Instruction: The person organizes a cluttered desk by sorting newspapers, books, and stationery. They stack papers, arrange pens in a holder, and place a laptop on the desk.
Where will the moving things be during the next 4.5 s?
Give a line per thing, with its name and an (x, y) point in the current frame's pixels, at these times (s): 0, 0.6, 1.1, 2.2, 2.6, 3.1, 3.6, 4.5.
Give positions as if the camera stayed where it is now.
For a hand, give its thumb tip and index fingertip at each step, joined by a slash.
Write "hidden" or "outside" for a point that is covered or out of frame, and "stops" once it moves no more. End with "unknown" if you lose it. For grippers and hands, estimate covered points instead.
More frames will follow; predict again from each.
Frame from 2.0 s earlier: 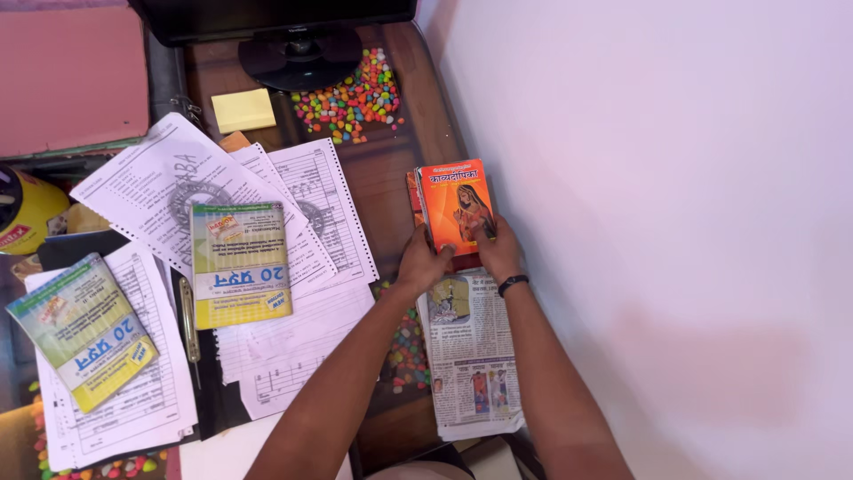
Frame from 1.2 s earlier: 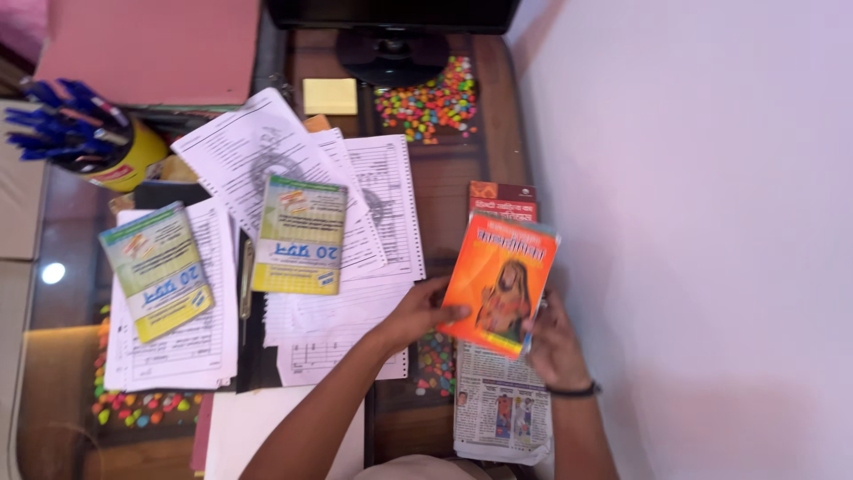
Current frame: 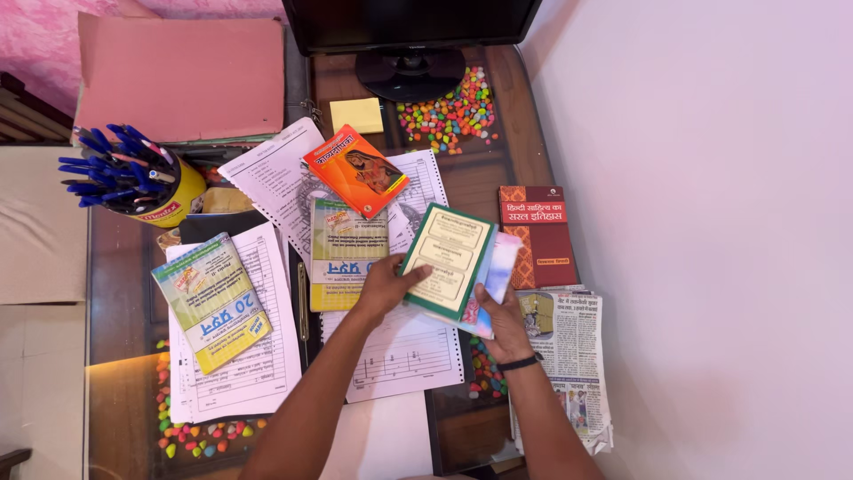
green-bordered cream book: (446, 261) (433, 233) (457, 228) stops
light blue book with red lettering: (481, 287) (515, 294) (339, 368) (342, 384) stops
pastel pink book: (501, 273) (562, 311) (425, 346) (425, 328) stops
dark red patterned book: (537, 235) (537, 235) (537, 235) (549, 231) (522, 184) (495, 151) stops
newspaper with cartoon and photos: (566, 367) (566, 367) (566, 367) (566, 367) (566, 367) (573, 373) (649, 342) (312, 352)
left hand: (432, 271)/(424, 264) (419, 242)/(399, 230) (325, 378)/(310, 359) (533, 266)/(514, 239) (518, 216)/(499, 215) (547, 322)/(549, 295) (536, 358)/(546, 331) (257, 311)/(235, 289)
right hand: (477, 287)/(480, 270) (528, 329)/(545, 302) (438, 351)/(434, 334) (567, 269)/(576, 255) (563, 239)/(571, 222) (572, 313)/(573, 297) (636, 361)/(632, 352) (355, 377)/(351, 352)

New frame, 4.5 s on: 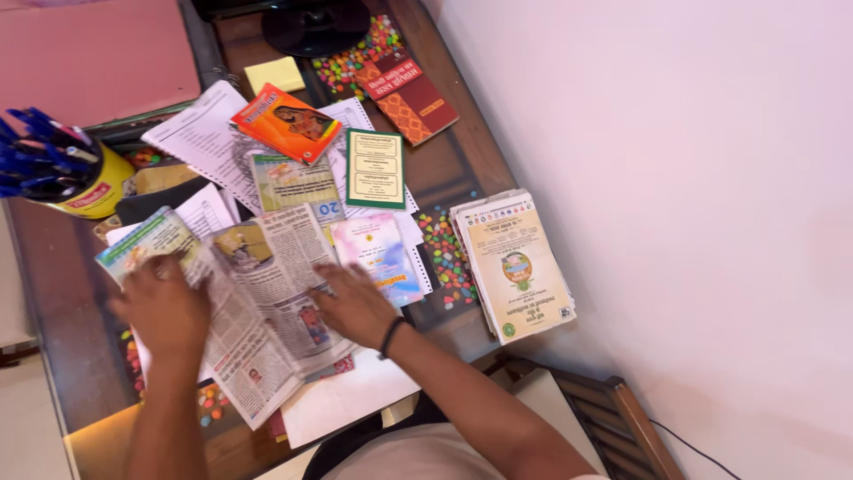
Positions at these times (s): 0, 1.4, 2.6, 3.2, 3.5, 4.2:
newspaper with cartoon and photos: (273, 309) (270, 334) stops
newspaper with beige advertisement: (517, 271) (451, 186) (325, 196) stops
newspaper with green landscape photo: hidden (583, 259) (530, 266) (482, 288) (260, 282) (171, 280)
left hand: (205, 276)/(175, 258) (393, 224)/(367, 204) (502, 268)/(486, 235) (408, 278)/(402, 257) (125, 297)/(93, 302) (134, 308)/(64, 304)
right hand: (320, 315)/(310, 293) (489, 278)/(483, 244) (543, 212)/(533, 194) (570, 245)/(553, 219) (358, 169)/(359, 137) (240, 231)/(231, 211)

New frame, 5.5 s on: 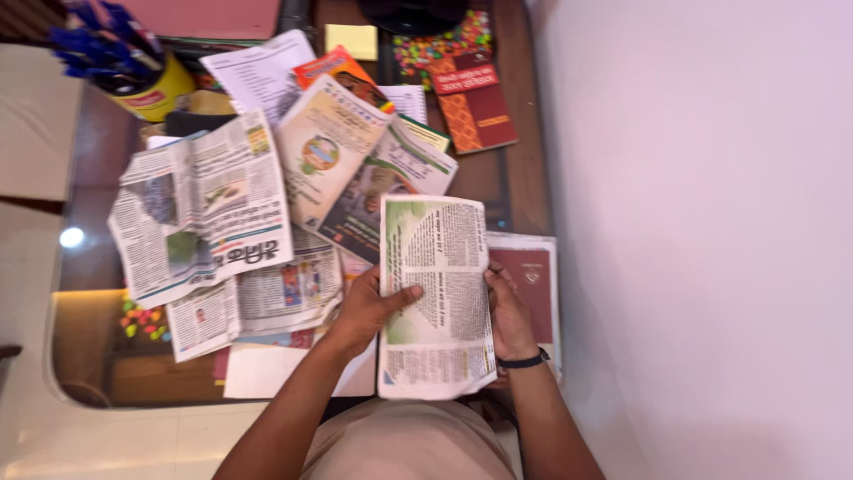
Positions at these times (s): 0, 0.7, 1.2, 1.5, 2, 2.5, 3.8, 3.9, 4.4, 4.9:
newspaper with yellow advertisements: (435, 296) (255, 228) (250, 145) (217, 154) stops
newspaper with full maroon advertisement: (526, 293) (526, 293) (526, 293) (526, 293) (504, 311) (463, 254) (162, 258) (148, 263) (117, 278) (117, 278)
newspaper with green advertisement and headline: hidden hidden hidden hidden hidden (480, 290) (480, 290) (480, 290) (480, 290) (453, 318)
left hand: (421, 291)/(419, 274) (210, 194)/(215, 179) (152, 160)/(127, 150) (157, 186)/(143, 178) (444, 343)/(447, 313) (446, 373)/(447, 292) (160, 360)/(158, 327) (153, 362)/(151, 333) (291, 366)/(301, 335) (407, 330)/(403, 299)
right hand: (489, 272)/(478, 262) (303, 209)/(301, 198) (366, 115)/(360, 110) (417, 193)/(417, 191) (445, 353)/(466, 320) (457, 332)/(461, 287) (201, 292)/(188, 280) (197, 300)/(178, 286) (321, 335)/(313, 323) (446, 352)/(449, 335)

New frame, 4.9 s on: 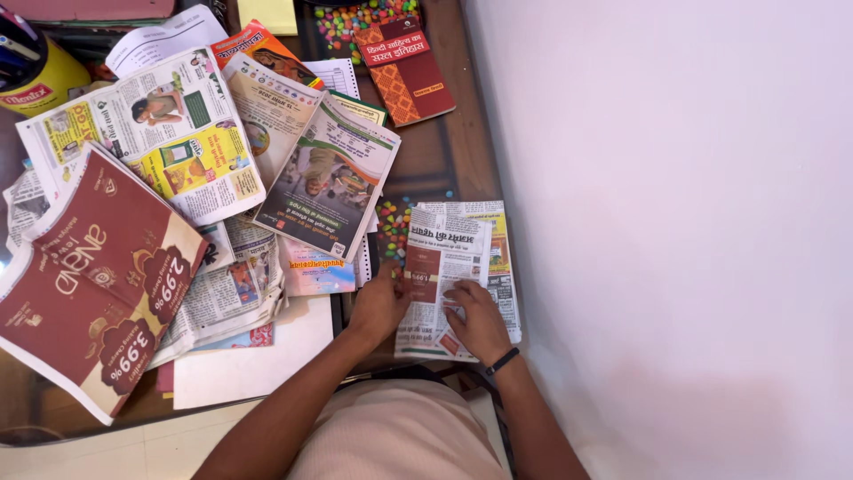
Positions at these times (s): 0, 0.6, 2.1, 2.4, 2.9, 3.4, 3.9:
newspaper with green advertisement and headline: (444, 283) (438, 287) (224, 151) stops
newspaper with maroon banner: (498, 260) (498, 260) (498, 260) (462, 270) (458, 273) (444, 278) (429, 290)
left hand: (405, 297)/(396, 269) (391, 246)/(392, 232) (229, 240)/(215, 205) (362, 291)/(367, 267) (429, 334)/(432, 302) (403, 251)/(406, 231) (417, 270)/(439, 259)
right hand: (447, 312)/(448, 295) (497, 275)/(486, 262) (312, 221)/(302, 207) (406, 226)/(407, 218) (491, 256)/(507, 234) (465, 261)/(465, 251) (450, 303)/(464, 225)

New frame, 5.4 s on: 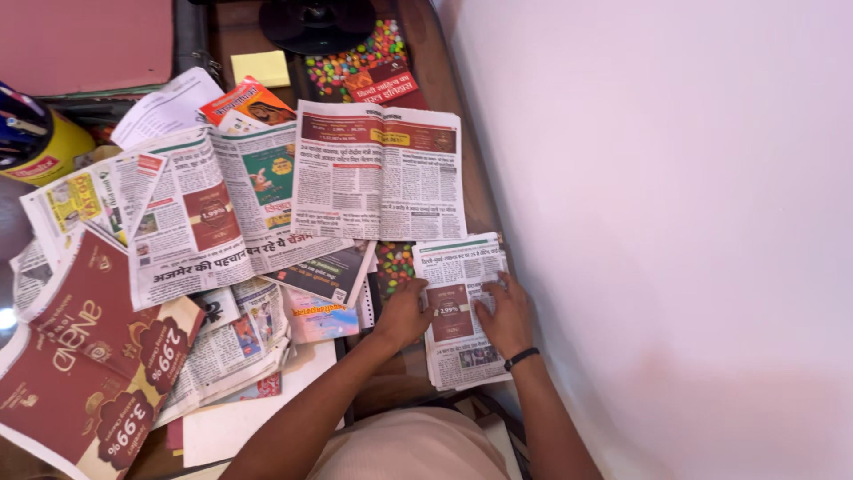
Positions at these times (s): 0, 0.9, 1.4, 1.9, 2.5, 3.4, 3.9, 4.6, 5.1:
newspaper with blue and orange advertisements: (465, 311) (403, 276) (396, 269) (407, 217) (349, 230) (342, 220) stops
left hand: (432, 307)/(425, 279) (384, 250)/(372, 241) (382, 271)/(372, 244) (340, 272)/(317, 235) (286, 275)/(277, 264) (227, 391)/(225, 376) outside outside outside
right hand: (478, 302)/(484, 286) (427, 357)/(425, 319) (438, 319)/(434, 305) (419, 285)/(424, 276) (411, 256)/(441, 240) (316, 335)/(328, 333) (24, 470)/(35, 460) outside outside

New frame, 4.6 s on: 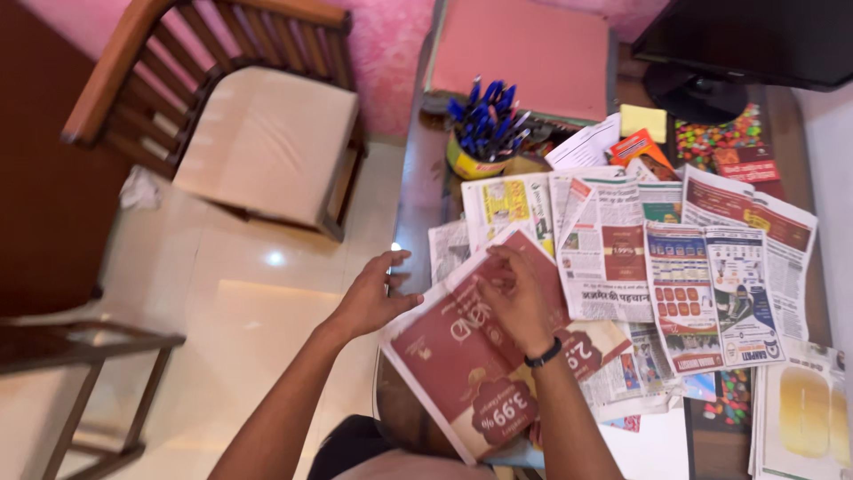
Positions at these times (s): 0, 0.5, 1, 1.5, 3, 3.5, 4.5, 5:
black pen: hidden hidden hidden hidden (519, 77) (583, 224) (563, 114) (563, 114)
clear pen with blue cap: hidden hidden hidden hidden (400, 74) (549, 121) (551, 71) (551, 71)
left hand: (420, 300)/(406, 253) (424, 141)/(422, 84) (430, 130)/(439, 77) (427, 122)/(433, 87) (408, 95)/(406, 84) (496, 143)/(496, 123) (427, 107)/(430, 102) (410, 106)/(416, 102)
right hand: (479, 280)/(490, 249) (474, 158)/(499, 112) (444, 125)/(457, 97) (445, 118)/(460, 99) (501, 155)/(504, 161) (550, 264)/(556, 268) (452, 124)/(464, 129) (435, 116)/(447, 114)

